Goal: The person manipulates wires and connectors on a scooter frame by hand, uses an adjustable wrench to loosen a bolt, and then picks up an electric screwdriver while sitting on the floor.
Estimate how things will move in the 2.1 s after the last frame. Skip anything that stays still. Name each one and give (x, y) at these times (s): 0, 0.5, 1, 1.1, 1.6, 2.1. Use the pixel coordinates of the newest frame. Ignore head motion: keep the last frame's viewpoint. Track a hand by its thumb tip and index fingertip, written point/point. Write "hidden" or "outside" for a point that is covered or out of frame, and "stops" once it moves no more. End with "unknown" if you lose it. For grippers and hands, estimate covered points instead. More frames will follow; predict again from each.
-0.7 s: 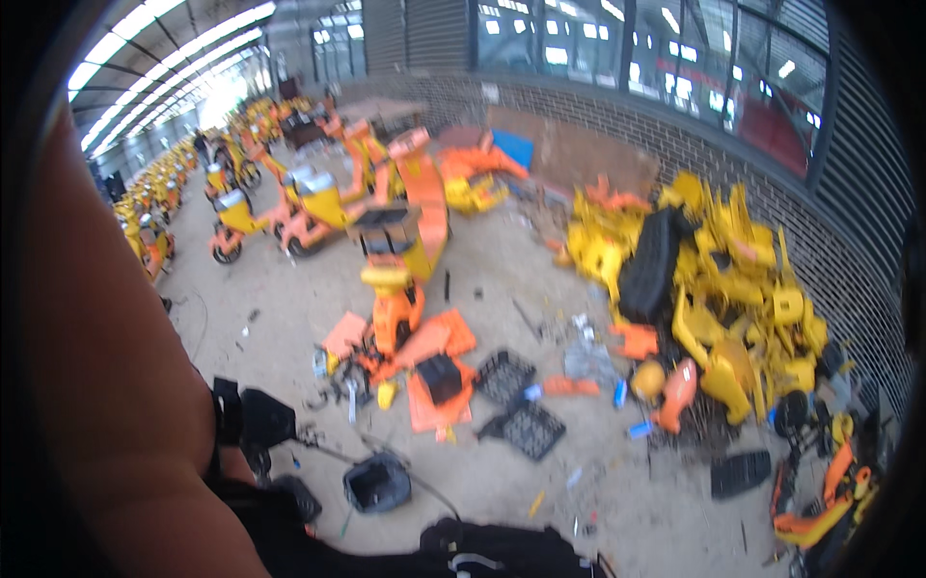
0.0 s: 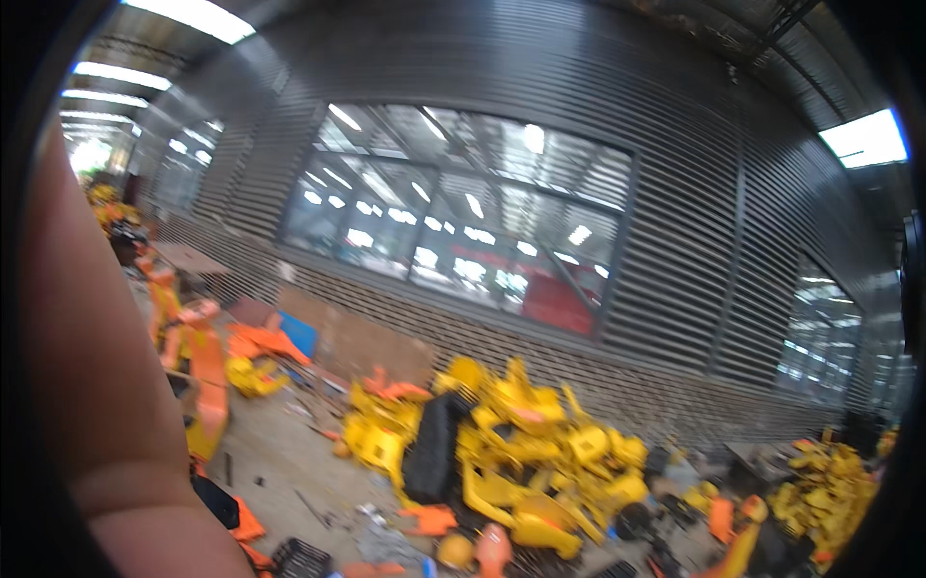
left hand: (252, 141)/(267, 94) (499, 261)/(509, 232) unknown

